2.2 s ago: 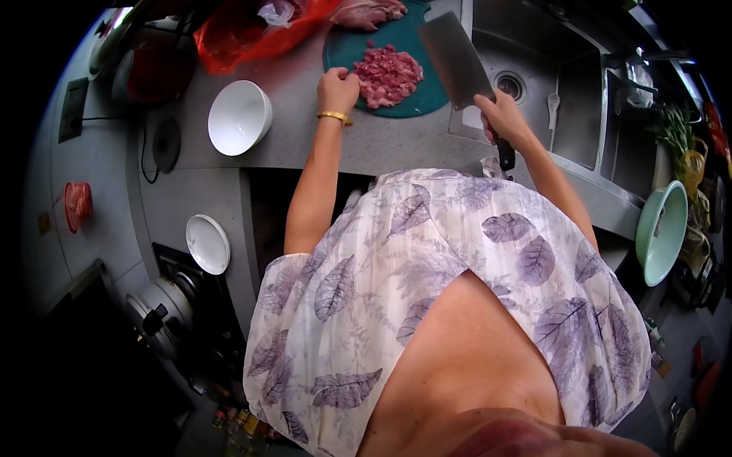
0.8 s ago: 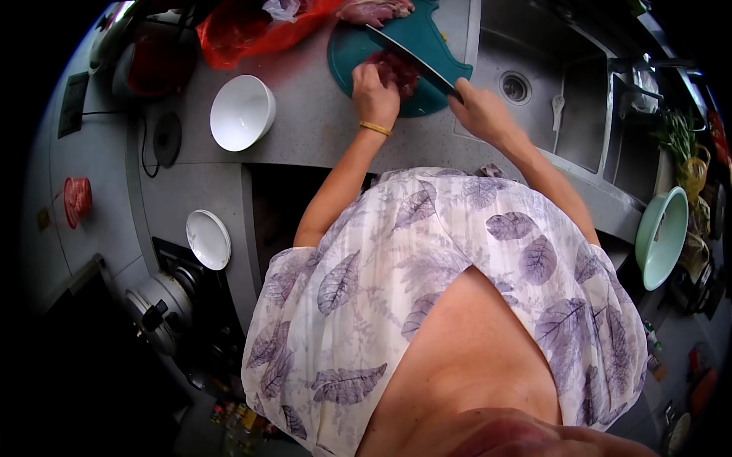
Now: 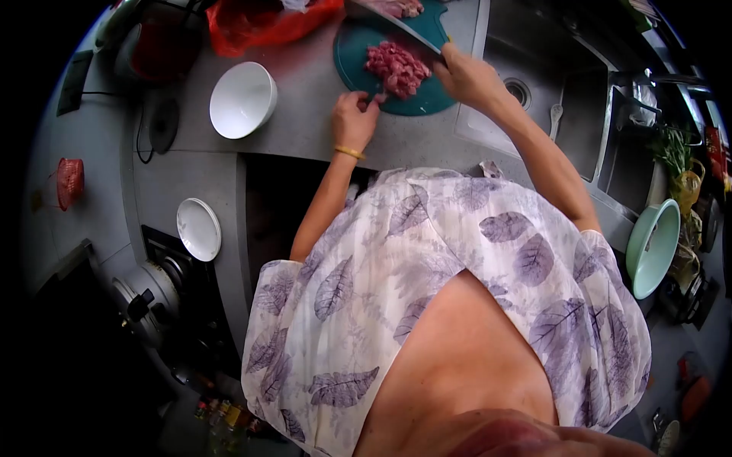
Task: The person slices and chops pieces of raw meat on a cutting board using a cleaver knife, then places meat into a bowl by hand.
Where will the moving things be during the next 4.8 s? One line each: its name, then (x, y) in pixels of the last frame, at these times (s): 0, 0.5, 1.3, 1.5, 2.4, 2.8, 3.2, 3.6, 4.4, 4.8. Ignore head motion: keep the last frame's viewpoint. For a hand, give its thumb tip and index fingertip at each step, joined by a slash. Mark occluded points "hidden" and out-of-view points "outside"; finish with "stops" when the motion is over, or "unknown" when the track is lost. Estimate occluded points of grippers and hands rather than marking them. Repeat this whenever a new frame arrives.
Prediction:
steel cleaver with black handle: (398, 27) (416, 46) (392, 49) (383, 41) (391, 49) (391, 60) (403, 52) (412, 31) (402, 50) (425, 32)
left hand: (375, 102)/(365, 95) (405, 68)/(395, 63) (358, 74)/(355, 70) (346, 75)/(351, 75) (347, 84)/(352, 81) (347, 87)/(351, 84) (347, 87)/(352, 84) (351, 86)/(358, 84) (355, 81)/(361, 79) (351, 59)/(353, 60)
right hand: (438, 63)/(450, 61) (448, 81)/(460, 79) (431, 79)/(443, 75) (423, 78)/(438, 75) (431, 89)/(443, 85) (427, 92)/(441, 87) (439, 81)/(452, 79) (444, 75)/(456, 73) (444, 79)/(454, 75) (461, 73)/(471, 73)

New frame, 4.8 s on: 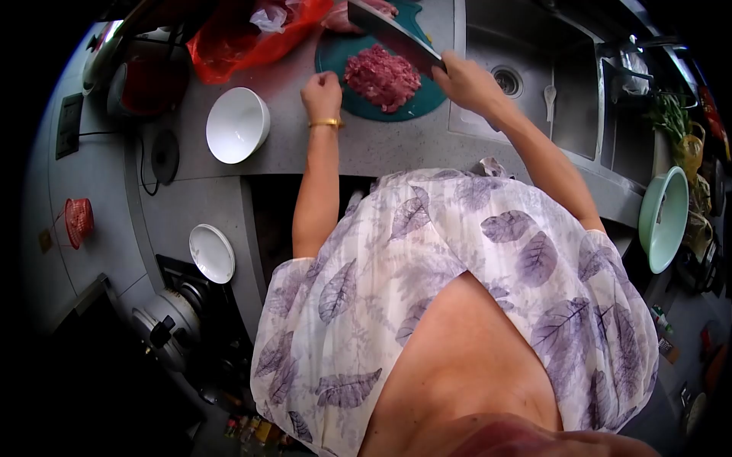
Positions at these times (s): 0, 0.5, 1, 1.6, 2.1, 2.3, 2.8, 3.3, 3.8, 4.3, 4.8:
steel cleaver with black handle: (395, 35) (430, 44) (429, 45) (394, 37) (376, 35) (384, 44) (368, 52) (387, 48) (369, 42) (359, 54) (361, 74)
pile of chopped raw meat: (382, 79) (399, 83) (369, 76) (379, 69) (375, 72) (382, 71) (376, 75) (387, 73) (379, 79) stops
left hand: (331, 73)/(333, 74) (380, 41)/(373, 43) (397, 109)/(402, 101) (365, 81)/(370, 71) (356, 92)/(339, 82) (371, 69)/(362, 63) (351, 88)/(343, 81) (379, 69)/(361, 60) (336, 84)/(341, 78) (348, 100)/(342, 91) (349, 103)/(346, 102)
right hand: (437, 70)/(448, 68) (457, 79)/(467, 80) (456, 78)/(467, 79) (430, 69)/(445, 67) (416, 65)/(429, 61) (424, 74)/(437, 70) (411, 78)/(423, 73) (425, 79)/(437, 78) (410, 75)/(425, 73) (407, 75)/(417, 68) (406, 93)/(417, 85)

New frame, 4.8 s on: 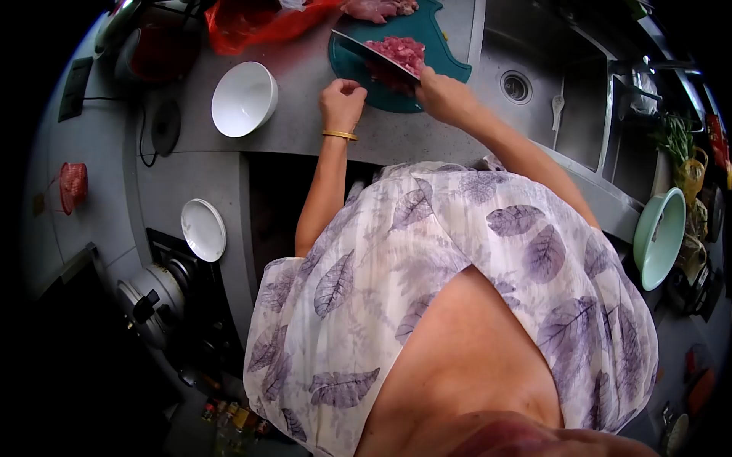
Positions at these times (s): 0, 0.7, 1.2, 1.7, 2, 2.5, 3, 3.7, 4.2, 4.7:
steel cleaver with black handle: (376, 59) (394, 43) (396, 44) (387, 37) (382, 41) (381, 72) (390, 40) (408, 47) (419, 48) (470, 124)
left hand: (360, 88)/(357, 87) (361, 78)/(364, 76) (363, 80)/(366, 78) (353, 81)/(356, 80) (350, 81)/(353, 80) (343, 83)/(344, 81) (352, 82)/(347, 81) (353, 80)/(347, 78) (348, 56)/(344, 53) (376, 46)/(370, 42)
right hand: (420, 82)/(431, 76) (433, 66)/(446, 63) (438, 76)/(449, 73) (433, 76)/(447, 71) (427, 76)/(443, 72) (426, 96)/(439, 92) (432, 78)/(444, 76) (438, 80)/(451, 79) (453, 82)/(466, 84) (515, 158)/(527, 151)

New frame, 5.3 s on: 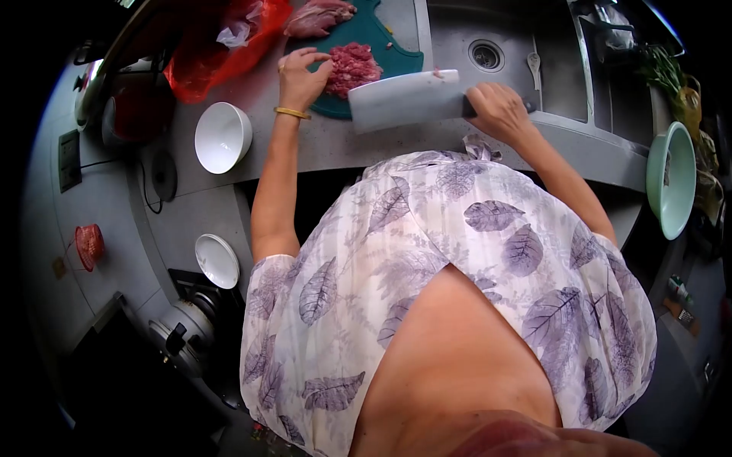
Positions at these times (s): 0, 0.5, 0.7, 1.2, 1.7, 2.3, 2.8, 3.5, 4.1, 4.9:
steel cleaver with black handle: (406, 101) (364, 97) (405, 105) (431, 90) stops
small portion of raw meat: hidden hidden hidden hidden (307, 86) (320, 81) (308, 82) (290, 84) (228, 119) (238, 136)
left hand: (331, 61)/(326, 58) (345, 57)/(343, 55) (317, 64)/(315, 57) (340, 76)/(333, 64) (298, 70)/(302, 76) (318, 72)/(315, 61) (305, 67)/(316, 81) (280, 68)/(289, 56) (208, 104)/(226, 111) (359, 86)/(344, 73)
right hand: (470, 110)/(475, 98) (418, 87)/(418, 77) (465, 111)/(470, 98) (471, 125)/(483, 107) (468, 118)/(479, 105) (473, 105)/(479, 96) (480, 101)/(484, 92) (483, 101)/(488, 92) (487, 103)/(492, 94) (492, 106)/(497, 97)

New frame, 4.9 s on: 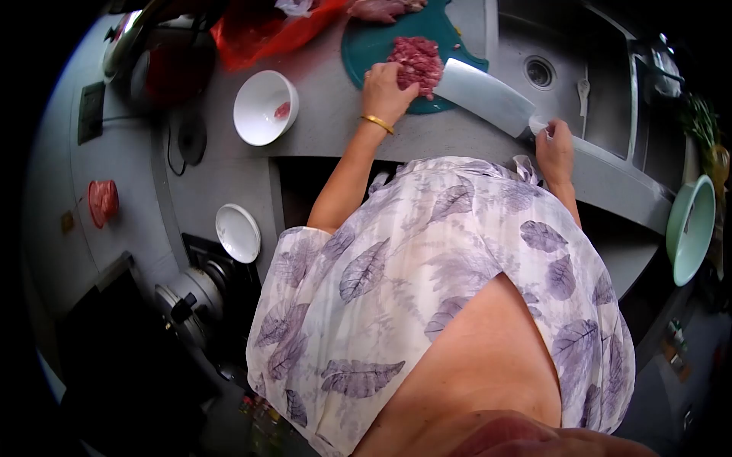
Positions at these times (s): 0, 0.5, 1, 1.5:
left hand: (417, 84)/(403, 67) (390, 72)/(387, 70) (375, 67)/(383, 64) (372, 69)/(381, 65)

